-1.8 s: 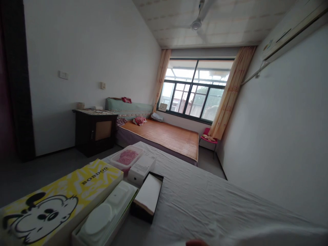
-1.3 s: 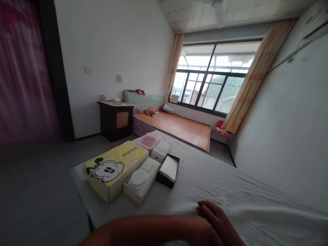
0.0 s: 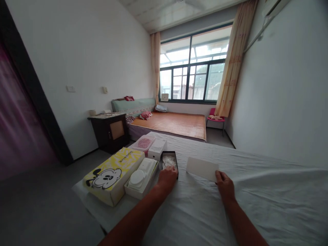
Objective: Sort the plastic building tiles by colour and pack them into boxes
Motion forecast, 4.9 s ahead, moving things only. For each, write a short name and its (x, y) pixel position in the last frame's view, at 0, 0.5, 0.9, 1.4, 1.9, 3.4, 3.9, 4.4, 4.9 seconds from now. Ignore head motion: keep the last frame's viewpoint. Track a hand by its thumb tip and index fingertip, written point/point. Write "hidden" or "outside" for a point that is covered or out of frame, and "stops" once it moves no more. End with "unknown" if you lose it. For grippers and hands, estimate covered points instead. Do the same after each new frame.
black box: (169, 164) (170, 167) (170, 167) (171, 165) (175, 162) (190, 175) (190, 171) (188, 148) (188, 145)
flat white box insert: (202, 169) (203, 169) (208, 164) (203, 166) (203, 163) (190, 172) (190, 171) (188, 146) (188, 143)
bunch of white tiles: (169, 162) (170, 166) (170, 166) (171, 164) hidden (168, 170) stops
left hand: (175, 175)/(176, 175) (152, 182)/(156, 173) (140, 181)/(141, 173) (175, 179)/(177, 178) (175, 165)/(175, 163) (184, 214)/(184, 216) (170, 216)/(171, 218) unknown
right hand: (217, 172)/(214, 172) (218, 172)/(216, 173) (220, 172)/(220, 168) (209, 175)/(207, 170) (210, 173)/(208, 169) (196, 185)/(190, 184) (200, 186)/(189, 174) (193, 154)/(188, 149) (165, 155)/(164, 150)

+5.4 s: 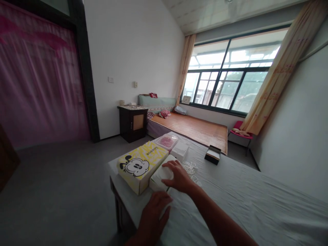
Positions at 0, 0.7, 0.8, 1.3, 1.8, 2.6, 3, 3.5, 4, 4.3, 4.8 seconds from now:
long white box: (162, 179) (172, 175) (172, 175) (176, 177) (180, 162) (211, 173) (221, 208) (227, 208) (229, 196) (232, 173) (232, 167)
moulded white plastic insert: (164, 173) (232, 188) (233, 193) (231, 193) (229, 193) (251, 192) (234, 196) (221, 204) (228, 193) (232, 171) (232, 165)
bunch of green tiles: hidden (173, 170) (173, 171) (177, 172) (189, 167) (179, 175) stops
left hand: (168, 208)/(173, 201) (170, 188)/(168, 173) (170, 187)/(167, 171) (179, 190)/(169, 169) (179, 176)/(191, 169) (203, 187)/(208, 164) (208, 216)/(208, 186) (201, 218)/(204, 192) (193, 199)/(199, 186) (191, 204)/(199, 199) (189, 202)/(197, 203)
right hand: (165, 181)/(163, 166) (232, 194)/(238, 185) (233, 197)/(240, 188) (231, 201)/(236, 191) (229, 202)/(233, 192) (250, 197)/(259, 192) (242, 206)/(242, 193) (223, 206)/(220, 197) (232, 214)/(221, 187) (239, 183)/(228, 166) (179, 151)/(184, 144)

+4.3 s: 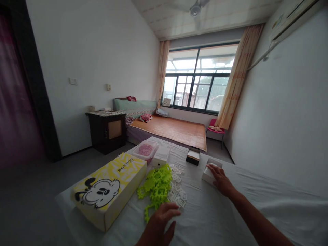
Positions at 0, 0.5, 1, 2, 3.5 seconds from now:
moulded white plastic insert: (212, 171) (211, 164) stops
white box lid: (162, 152) (162, 152) (165, 151) hidden (201, 179)
bunch of blue tiles: hidden hidden hidden (166, 158) (174, 180)
left hand: (173, 224)/(182, 215) (171, 221)/(180, 220) (171, 223)/(179, 223) (163, 161)/(160, 158) (155, 175)/(174, 171)
right hand: (219, 182)/(208, 166) (159, 159)/(164, 150) (157, 157)/(164, 151) unknown

